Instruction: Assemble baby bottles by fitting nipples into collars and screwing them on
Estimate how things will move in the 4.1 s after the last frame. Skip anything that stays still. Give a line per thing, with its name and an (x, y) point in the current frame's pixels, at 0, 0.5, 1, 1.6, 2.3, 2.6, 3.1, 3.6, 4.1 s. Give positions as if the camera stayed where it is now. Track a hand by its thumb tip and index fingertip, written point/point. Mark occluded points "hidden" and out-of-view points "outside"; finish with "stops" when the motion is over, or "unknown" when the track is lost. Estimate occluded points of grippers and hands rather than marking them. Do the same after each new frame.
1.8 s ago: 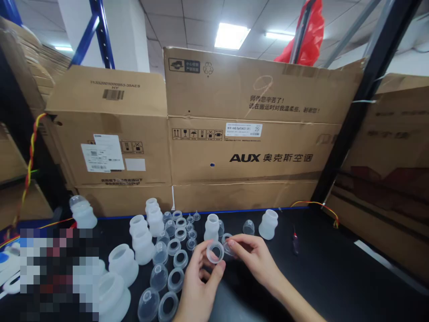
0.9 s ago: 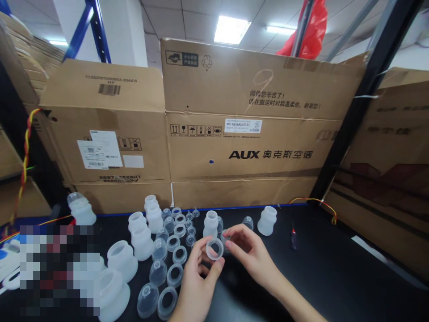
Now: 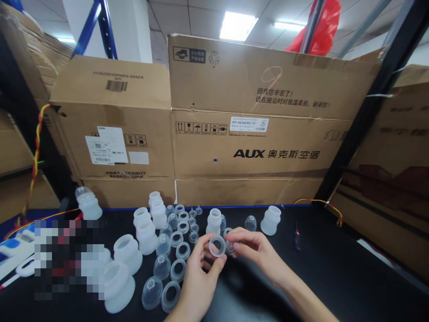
clear screw collar: (217, 246) (216, 243) (215, 242) (213, 239) (225, 257) (227, 258) (230, 259) (233, 258) (225, 251)
clear silicone nipple: (229, 243) (227, 244) (227, 246) (226, 249) (227, 254) (228, 256) (232, 256) (234, 256) (225, 250)
left hand: (224, 254)/(216, 239) (223, 253)/(215, 235) (221, 252)/(216, 233) (219, 247)/(212, 230) (224, 260)/(229, 246) (228, 262)/(230, 245) (229, 262)/(234, 247) (226, 261)/(236, 247) (228, 258)/(229, 239)
right hand: (234, 248)/(227, 242) (234, 251)/(225, 242) (233, 250)/(226, 238) (229, 251)/(226, 244) (224, 252)/(225, 246) (225, 252)/(227, 253) (228, 254)/(231, 253) (229, 254)/(232, 254) (227, 244)/(225, 244)

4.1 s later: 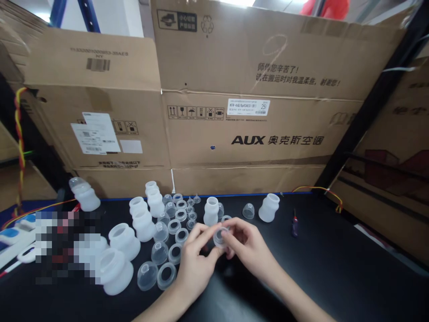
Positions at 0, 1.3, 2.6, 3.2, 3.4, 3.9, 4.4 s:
clear screw collar: (221, 237) (211, 237) (234, 215) (225, 229) (225, 228) (231, 229) (225, 225)
clear silicone nipple: (221, 236) (211, 235) (239, 209) (229, 219) (229, 220) (235, 226) (230, 215)
frosted baby bottle body: (211, 211) (211, 211) (215, 239) (218, 261) (216, 258) (216, 251) (212, 246)
left hand: (224, 244)/(224, 226) (214, 235)/(208, 241) (226, 235)/(218, 213) (217, 248)/(225, 244) (222, 251)/(224, 238) (231, 255)/(229, 238) (227, 245)/(226, 233)
right hand: (222, 231)/(220, 231) (218, 236)/(208, 236) (237, 219)/(231, 207) (233, 235)/(221, 219) (230, 240)/(221, 221) (225, 232)/(226, 235) (239, 225)/(230, 228)

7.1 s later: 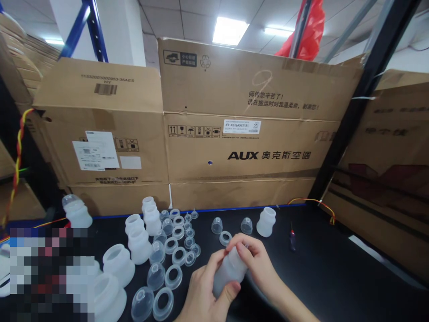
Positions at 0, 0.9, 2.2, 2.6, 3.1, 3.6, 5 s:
clear screw collar: (239, 252) (226, 246) (231, 246) (227, 245) (222, 250) (220, 248) (213, 237)
clear silicone nipple: hidden (226, 235) (232, 235) (231, 235) (225, 240) (223, 239) (212, 226)
frosted baby bottle body: (229, 274) (227, 276) (228, 276) (219, 272) (213, 278) (211, 270) (214, 261)
clear dome cap: (247, 225) (247, 225) (231, 237) (230, 236) (226, 241) (224, 240) (213, 227)
left hand: (237, 286)/(231, 253) (227, 266)/(230, 260) (229, 265)/(231, 254) (225, 259)/(226, 251) (221, 261)/(225, 259) (220, 267)/(217, 250) (215, 251)/(215, 241)
right hand: (234, 243)/(228, 254) (245, 227)/(241, 215) (235, 236)/(232, 226) (235, 239)/(231, 219) (230, 247)/(223, 228) (226, 245)/(223, 230) (213, 274)/(212, 244)

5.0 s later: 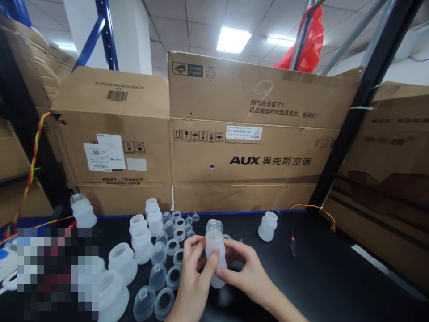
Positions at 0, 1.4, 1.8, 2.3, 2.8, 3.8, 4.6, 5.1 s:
clear screw collar: (214, 238) (248, 207) stops
clear silicone nipple: (214, 227) (248, 201) stops
frosted baby bottle body: (216, 262) (245, 219) stops
clear dome cap: (214, 229) (248, 203) stops
clear screw collar: (227, 238) (227, 238) (227, 238) (224, 241) (225, 252) (221, 250) (222, 251) (225, 255)
clear silicone nipple: (241, 241) (241, 241) (241, 241) (241, 241) (241, 241) (237, 236) (237, 247) (226, 253)
left hand: (217, 252)/(216, 244) (233, 314)/(239, 293) (232, 313)/(239, 295) (233, 311)/(238, 293) (215, 261)/(220, 242) (221, 250)/(219, 252) (223, 252)/(219, 253) (228, 262)/(223, 258)
right hand: (214, 275)/(213, 246) (243, 230)/(249, 242) (247, 227)/(248, 239) (227, 247)/(227, 238) (229, 257)/(226, 249) (238, 238)/(234, 233) (235, 245)/(236, 246) (225, 255)/(226, 249)

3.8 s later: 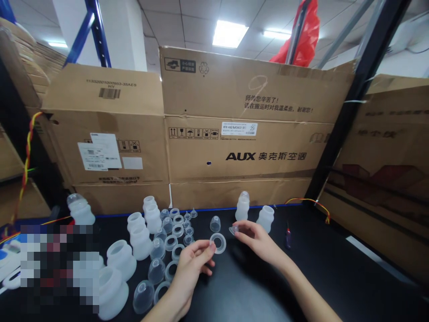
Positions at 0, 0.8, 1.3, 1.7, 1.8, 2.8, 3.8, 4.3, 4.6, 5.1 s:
clear screw collar: (218, 243) (219, 244) (222, 248) (222, 250) (221, 251) (216, 255) (215, 248) (212, 253) (211, 254) (210, 250)
clear silicone nipple: (234, 230) (233, 240) (223, 246) (223, 247) (222, 248) (217, 252) (215, 246) (212, 250) stops
left hand: (217, 244)/(216, 245) (219, 246)/(216, 247) (225, 254)/(220, 251) (222, 254)/(221, 254) (221, 252)/(220, 255) (217, 248)/(212, 256) (220, 248)/(212, 250) (216, 250)/(205, 252) (214, 252)/(205, 253) (212, 248)/(206, 251)
right hand: (234, 231)/(232, 227) (231, 238)/(232, 240) (222, 249)/(223, 243) (220, 249)/(226, 248) (219, 250)/(226, 249) (214, 250)/(214, 253) (216, 248)/(210, 244) (215, 257)/(209, 250) (214, 259)/(208, 253) (213, 253)/(210, 249)

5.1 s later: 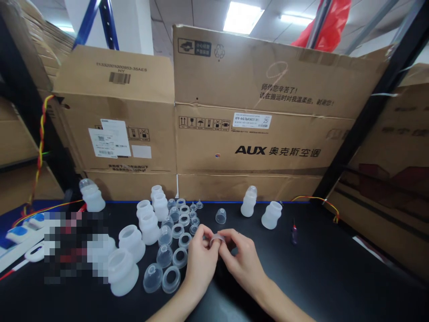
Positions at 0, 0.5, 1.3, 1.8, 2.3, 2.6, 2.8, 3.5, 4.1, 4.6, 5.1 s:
clear screw collar: (217, 240) (219, 238) (225, 229) (233, 222) (282, 203) (277, 204) (275, 203) (262, 206) (243, 215) (233, 210) (243, 221)
clear silicone nipple: (217, 238) (219, 236) (221, 223) (229, 221) (285, 198) (279, 199) (278, 198) (265, 199) (246, 210) (237, 204) (248, 217)
frosted baby bottle body: (271, 216) (271, 216) (271, 216) (271, 216) (271, 216) (271, 216) (271, 214) (257, 222) (232, 235) (221, 226) (229, 236)
left hand: (219, 238)/(213, 241) (225, 238)/(216, 239) (227, 240)/(223, 246) (224, 241)/(218, 226) (231, 251)/(228, 237) (230, 251)/(229, 241) (230, 250)/(229, 241) (230, 251)/(226, 239) (230, 244)/(225, 235) (219, 230)/(215, 224) (224, 236)/(225, 231)
right hand: (220, 243)/(216, 239) (222, 241)/(219, 238) (228, 231)/(222, 225) (233, 228)/(236, 210) (280, 203)/(290, 193) (274, 205)/(281, 194) (273, 205)/(280, 195) (260, 209)/(263, 203) (249, 216)/(239, 212) (246, 212)/(235, 219) (250, 221)/(245, 200)

